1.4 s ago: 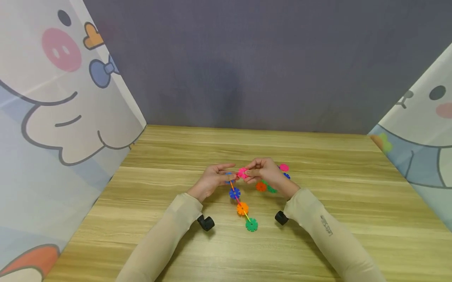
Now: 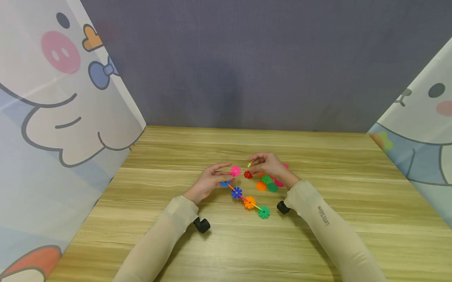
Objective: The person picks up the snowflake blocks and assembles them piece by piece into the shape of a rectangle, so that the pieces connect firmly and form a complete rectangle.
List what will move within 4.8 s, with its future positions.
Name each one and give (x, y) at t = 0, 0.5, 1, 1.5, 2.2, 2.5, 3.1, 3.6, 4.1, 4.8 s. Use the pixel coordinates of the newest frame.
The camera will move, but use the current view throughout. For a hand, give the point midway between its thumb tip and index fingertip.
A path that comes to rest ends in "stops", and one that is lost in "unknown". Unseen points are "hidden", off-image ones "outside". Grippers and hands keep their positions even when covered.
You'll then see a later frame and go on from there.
right hand: (249, 167) (248, 171) (248, 175) (247, 176) (252, 174) (252, 171) (251, 167) stops

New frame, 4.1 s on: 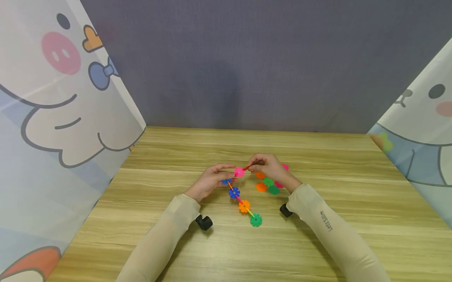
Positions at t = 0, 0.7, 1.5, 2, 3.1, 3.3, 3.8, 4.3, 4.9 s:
right hand: (249, 170) (249, 168) (248, 168) (249, 170) (251, 166) (251, 166) (248, 164) (252, 159) (252, 165)

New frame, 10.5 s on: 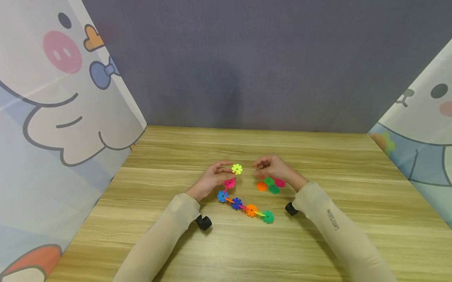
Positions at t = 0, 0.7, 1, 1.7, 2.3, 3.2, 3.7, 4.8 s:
multicolored snowflake block assembly: (237, 204) (237, 204) (236, 204) (238, 204) (242, 204) (247, 205) (249, 206) (253, 206)
orange snowflake block: (261, 186) (261, 186) (261, 186) (263, 187) (260, 184) (249, 175) (248, 174) (246, 173)
right hand: (254, 173) (262, 185) (262, 187) (262, 192) (263, 186) (253, 181) (252, 179) (249, 179)

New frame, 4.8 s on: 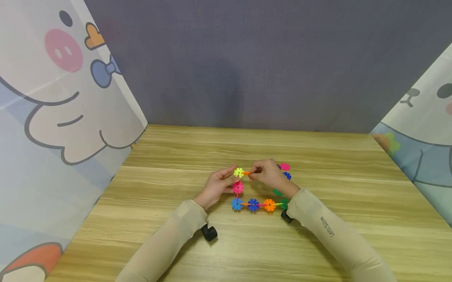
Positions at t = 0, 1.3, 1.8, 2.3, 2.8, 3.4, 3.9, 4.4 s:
right hand: (250, 179) (257, 169) (262, 171) (262, 176) (261, 176) (263, 174) (263, 174) (258, 174)

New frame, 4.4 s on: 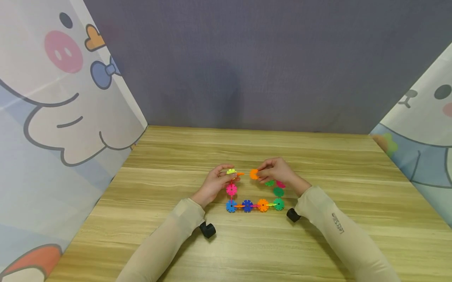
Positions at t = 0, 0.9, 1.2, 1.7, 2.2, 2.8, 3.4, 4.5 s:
orange snowflake block: (254, 174) (249, 176) (249, 176) (247, 176) (247, 178) (248, 178) (247, 177) (241, 176)
right hand: (257, 175) (253, 176) (252, 176) (251, 176) (250, 178) (251, 177) (250, 176) (268, 178)

